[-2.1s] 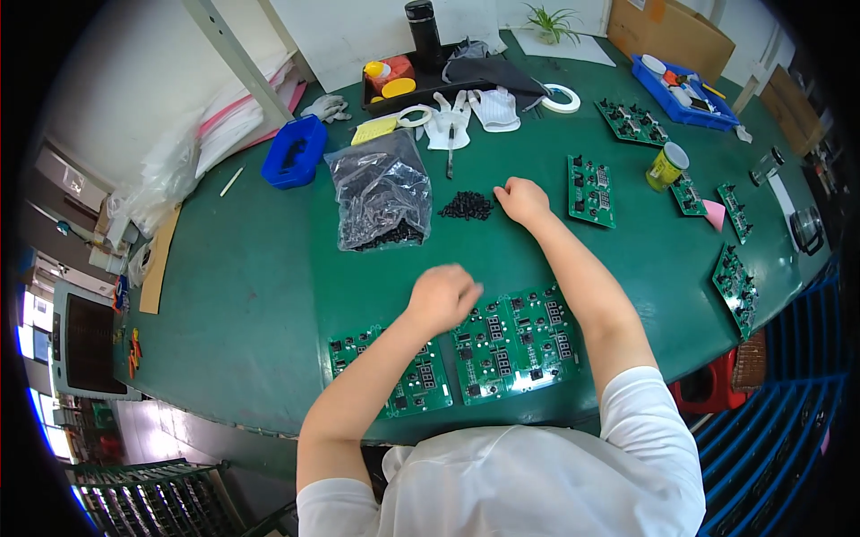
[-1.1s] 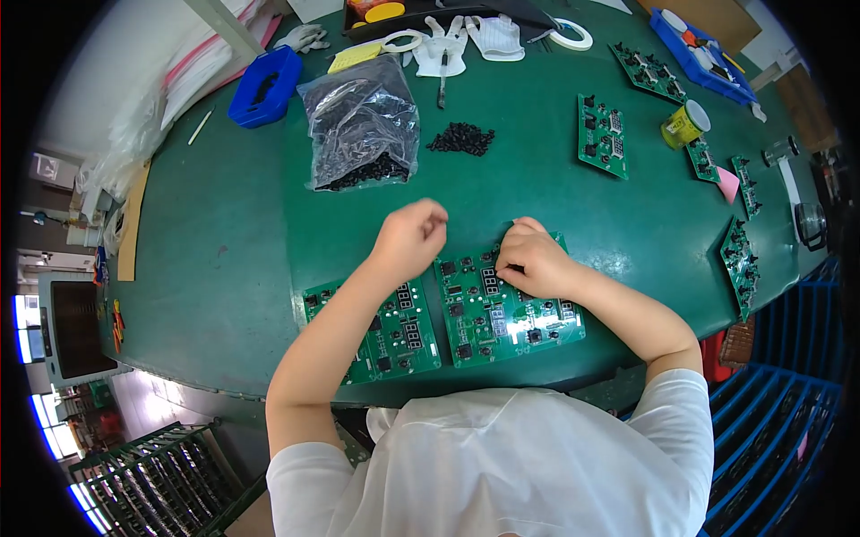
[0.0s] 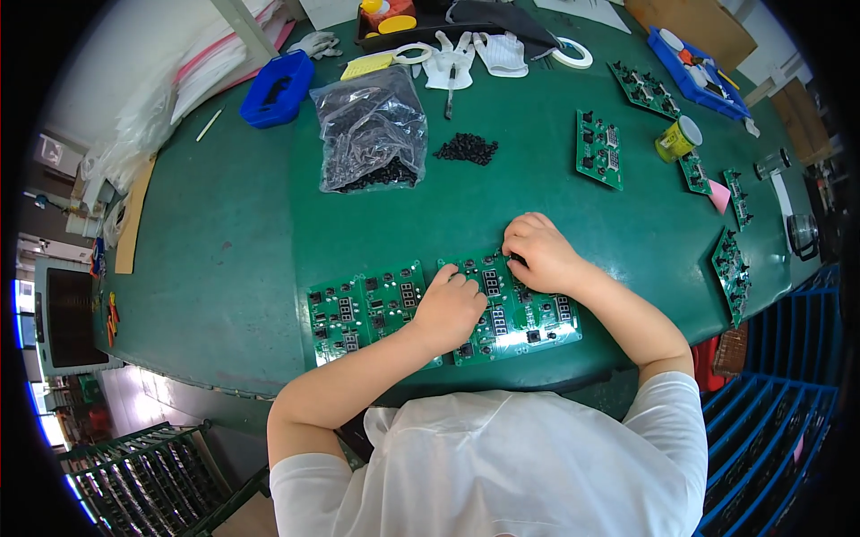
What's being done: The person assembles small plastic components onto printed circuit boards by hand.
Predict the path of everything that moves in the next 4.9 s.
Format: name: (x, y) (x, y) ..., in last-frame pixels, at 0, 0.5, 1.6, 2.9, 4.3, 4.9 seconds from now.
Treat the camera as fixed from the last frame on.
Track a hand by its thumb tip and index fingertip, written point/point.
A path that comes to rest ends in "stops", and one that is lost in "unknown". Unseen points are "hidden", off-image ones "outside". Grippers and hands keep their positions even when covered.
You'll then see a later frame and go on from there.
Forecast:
left hand: (477, 308)/(468, 308) (453, 196)/(448, 190) (442, 182)/(436, 179) (475, 316)/(472, 316) (503, 316)/(503, 312) (498, 320)/(493, 316)
right hand: (515, 262)/(512, 255) (506, 238)/(498, 231) (510, 251)/(508, 246) (502, 258)/(503, 256) (503, 192)/(501, 187) (518, 293)/(517, 292)

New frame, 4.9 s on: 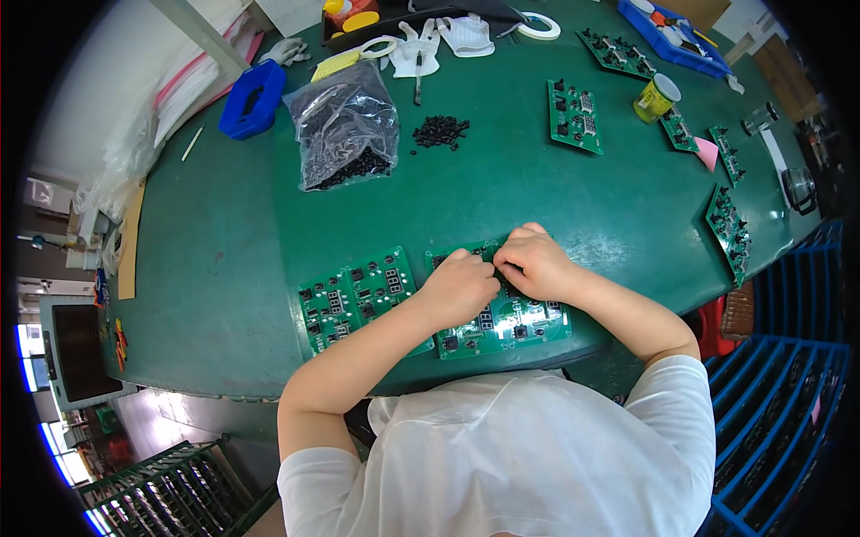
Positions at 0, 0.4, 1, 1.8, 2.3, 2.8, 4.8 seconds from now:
clear plastic bag of black caps: (345, 128) (345, 128) (345, 128) (346, 126) (326, 141) (308, 172) (308, 172)
left hand: (488, 298)/(483, 295) (408, 201)/(410, 196) (416, 157)/(408, 150) (315, 148)/(310, 159) (295, 183)/(293, 191) (279, 210)/(273, 213) (467, 324)/(458, 326)
right hand: (504, 269)/(503, 268) (492, 278)/(493, 277) (492, 281)/(494, 279) (391, 184)/(410, 145) (376, 166)/(382, 144) (419, 158)/(414, 146) (489, 152)/(492, 137)

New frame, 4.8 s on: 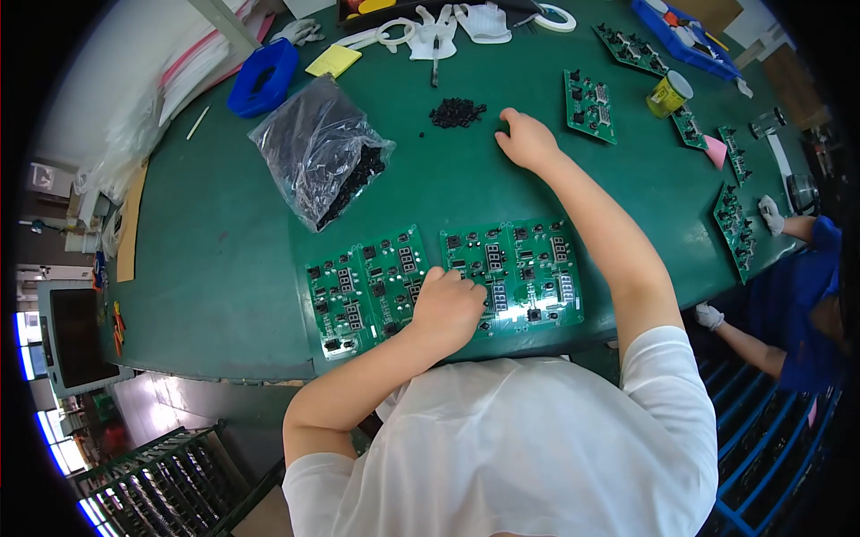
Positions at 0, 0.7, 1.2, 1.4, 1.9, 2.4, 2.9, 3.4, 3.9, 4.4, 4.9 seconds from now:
left hand: (478, 306)/(469, 308) (441, 192)/(433, 187) (409, 132)/(408, 131) (414, 145)/(415, 137) (537, 234)/(537, 229) (530, 238)/(529, 236) (519, 219)/(518, 211) (427, 114)/(423, 116) (455, 139)/(457, 133) (537, 267)/(535, 266) (538, 268)/(533, 267)
right hand: (502, 136)/(504, 121) (493, 170)/(491, 166) (493, 341)/(495, 337) (495, 340)/(501, 337) (495, 344)/(501, 338) (528, 148)/(527, 148) (482, 124)/(484, 122) (504, 133)/(505, 131) (546, 239)/(545, 238) stops

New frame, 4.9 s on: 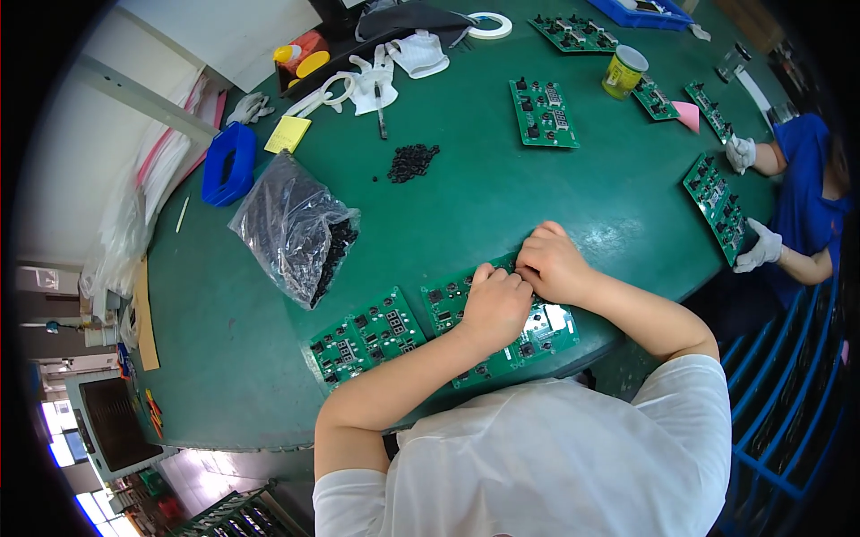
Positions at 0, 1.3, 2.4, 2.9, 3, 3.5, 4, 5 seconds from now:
left hand: (527, 299)/(521, 298) (508, 263)/(508, 260) (391, 180)/(387, 179) (390, 188)/(386, 189) (393, 192)/(389, 193) (542, 275)/(545, 271) stops
right hand: (524, 269)/(529, 268) (435, 174)/(438, 172) (540, 251)/(541, 250) (441, 150)/(442, 148) (438, 151)/(440, 149) (490, 182)/(496, 177) (564, 275)/(569, 272) (556, 283)/(559, 279)

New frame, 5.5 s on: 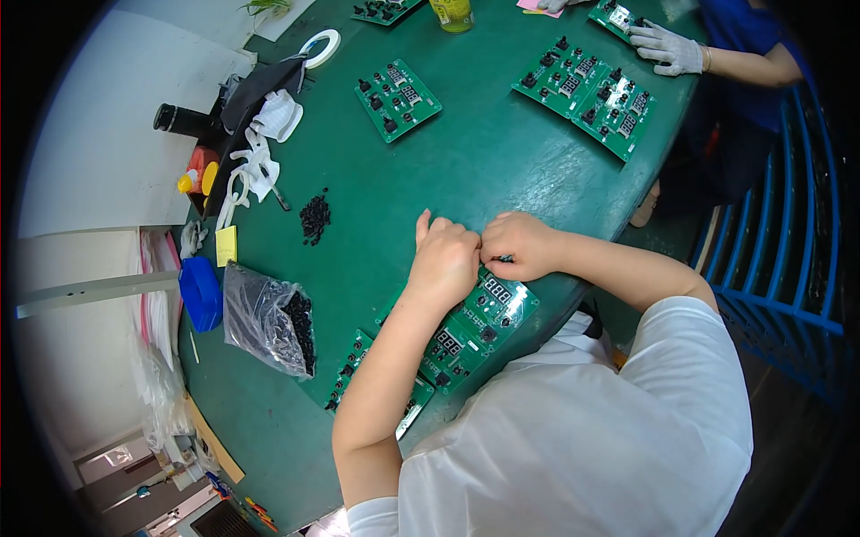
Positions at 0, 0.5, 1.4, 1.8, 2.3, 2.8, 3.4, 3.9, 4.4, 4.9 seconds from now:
left hand: (473, 250)/(472, 254) (481, 276)/(478, 256) (323, 251)/(309, 241) (317, 247)/(314, 246) (445, 297)/(440, 293) (488, 303)/(485, 304) (489, 306)/(486, 308) (321, 243)/(314, 238) (334, 283)/(333, 276) (374, 408)/(370, 404)
right hand: (491, 267)/(494, 262) (493, 266)/(496, 260) (337, 180)/(330, 174) (402, 194)/(399, 189) (501, 300)/(497, 297) (507, 266)/(503, 261) (336, 220)/(337, 219) (339, 213)/(335, 209) (398, 235)/(390, 232) (524, 312)/(515, 310)

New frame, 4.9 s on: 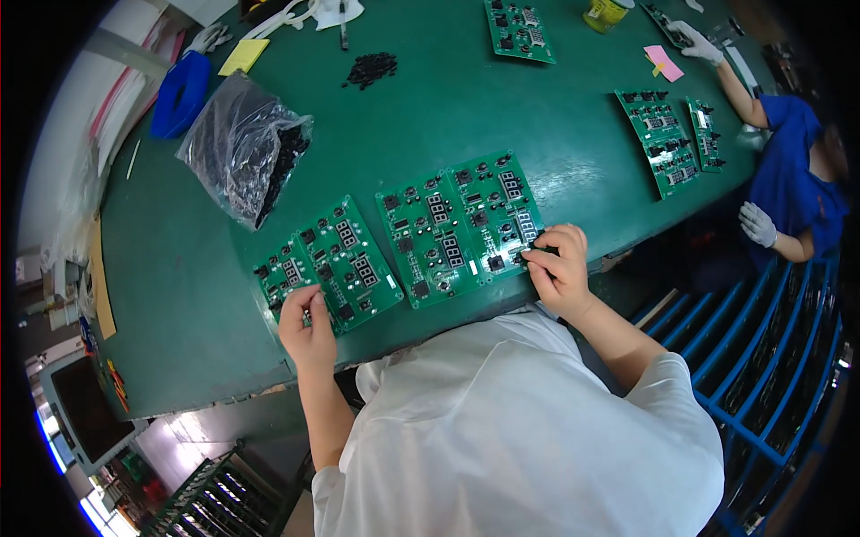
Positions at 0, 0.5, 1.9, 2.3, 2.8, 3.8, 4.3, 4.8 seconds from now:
left hand: (316, 295)/(314, 289) (364, 315)/(360, 311) (348, 268)/(331, 251) (352, 92)/(349, 85) (339, 100)/(339, 92) (334, 236)/(328, 236) (341, 118)/(336, 119) (361, 100)/(362, 98)
right hand: (532, 266)/(529, 258) (529, 268)/(531, 263) (411, 84)/(416, 68) (403, 78)/(409, 68) (365, 165)/(361, 164) (357, 205)/(358, 202) (416, 75)/(418, 69) (382, 141)/(380, 141)

